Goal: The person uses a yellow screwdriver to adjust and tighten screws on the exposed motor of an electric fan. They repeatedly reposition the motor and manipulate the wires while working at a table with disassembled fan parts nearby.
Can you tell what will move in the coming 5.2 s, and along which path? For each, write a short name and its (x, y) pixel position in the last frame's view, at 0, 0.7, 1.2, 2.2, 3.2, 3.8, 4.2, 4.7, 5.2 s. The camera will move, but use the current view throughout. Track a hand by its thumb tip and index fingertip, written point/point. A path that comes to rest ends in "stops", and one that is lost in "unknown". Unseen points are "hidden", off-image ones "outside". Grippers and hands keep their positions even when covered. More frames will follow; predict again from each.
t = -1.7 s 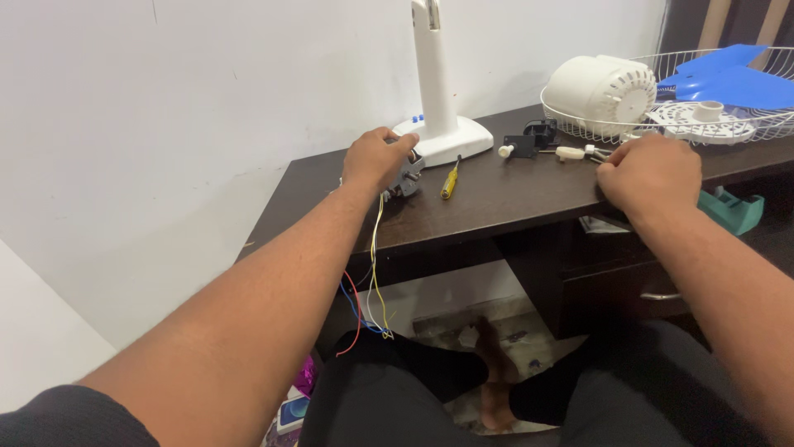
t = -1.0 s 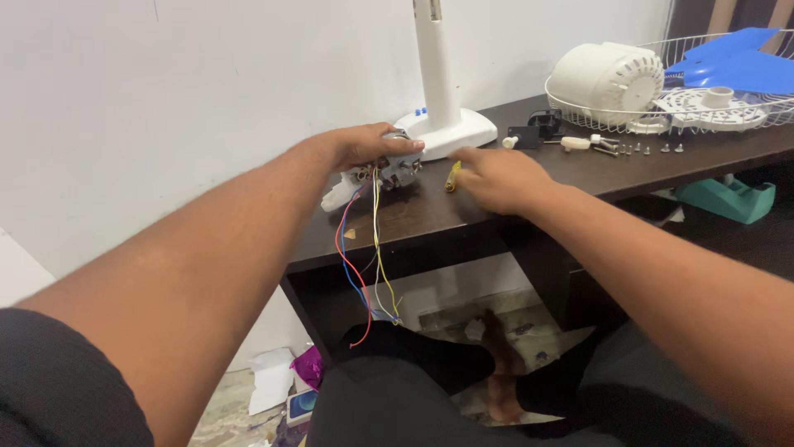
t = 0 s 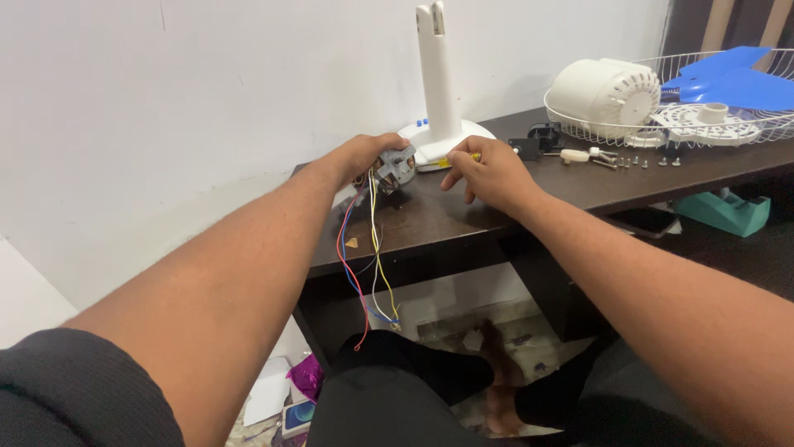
yellow screwdriver: (452, 161) (447, 164) (447, 162) (450, 169) (437, 172) (440, 170) (445, 171) (443, 176) (443, 179)
right hand: (452, 154)/(451, 166) (449, 158)/(451, 166) (449, 159)/(450, 166) (440, 172)/(446, 168) (439, 175)/(441, 177) (445, 154)/(455, 162) (431, 165)/(441, 167) (433, 184)/(434, 178) (441, 188)/(432, 185)

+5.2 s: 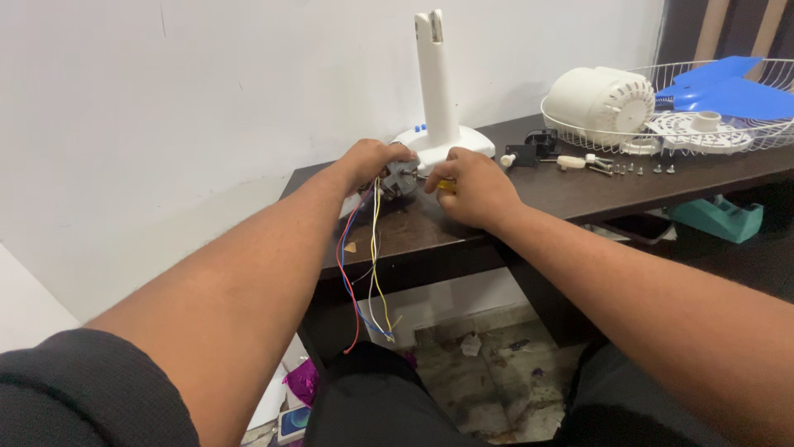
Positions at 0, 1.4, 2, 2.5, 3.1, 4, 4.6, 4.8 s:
right hand: (441, 192)/(431, 189) (434, 181)/(444, 176) (433, 184)/(441, 180) (432, 187)/(444, 182) (434, 186)/(444, 182) (429, 184)/(435, 178) (429, 173)/(442, 177) (437, 169)/(447, 172)

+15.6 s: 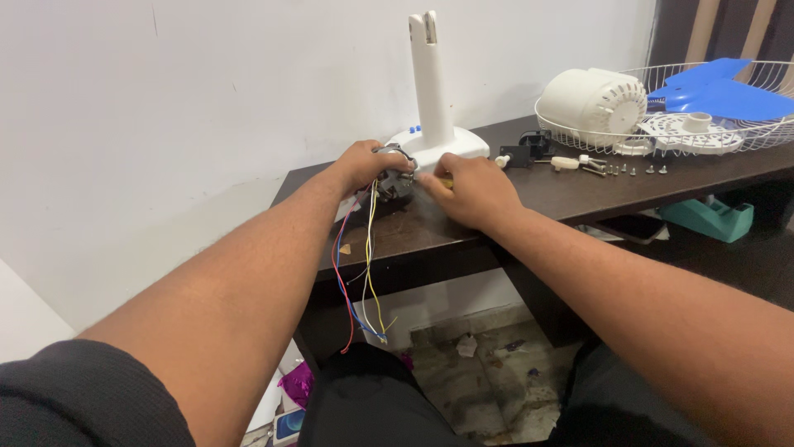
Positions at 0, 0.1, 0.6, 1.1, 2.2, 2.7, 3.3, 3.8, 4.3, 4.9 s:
right hand: (427, 182)/(440, 178) (430, 180)/(441, 179) (429, 180)/(440, 177) (431, 178)/(442, 178) (433, 184)/(433, 177) (435, 189)/(431, 182) (437, 184)/(434, 179) (439, 199)/(446, 193) (436, 198)/(446, 183) (450, 195)/(464, 181)

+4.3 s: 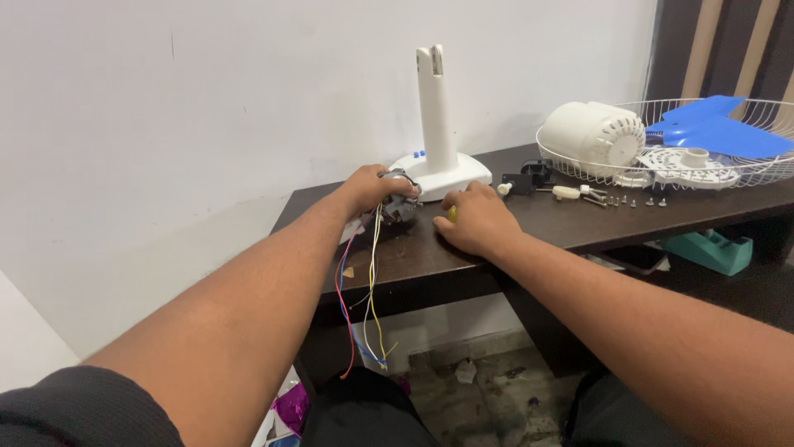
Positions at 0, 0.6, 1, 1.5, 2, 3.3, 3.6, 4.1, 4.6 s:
long metal screw: (419, 205) (419, 205) (419, 205) hidden hidden hidden hidden hidden (457, 155)
right hand: (438, 222)/(448, 207) (452, 219)/(466, 206) (442, 205)/(450, 201) (424, 202)/(428, 203) (423, 202)/(430, 206) (423, 202)/(428, 206) (424, 209)/(430, 208) (424, 199)/(435, 204) (473, 160)/(471, 172)

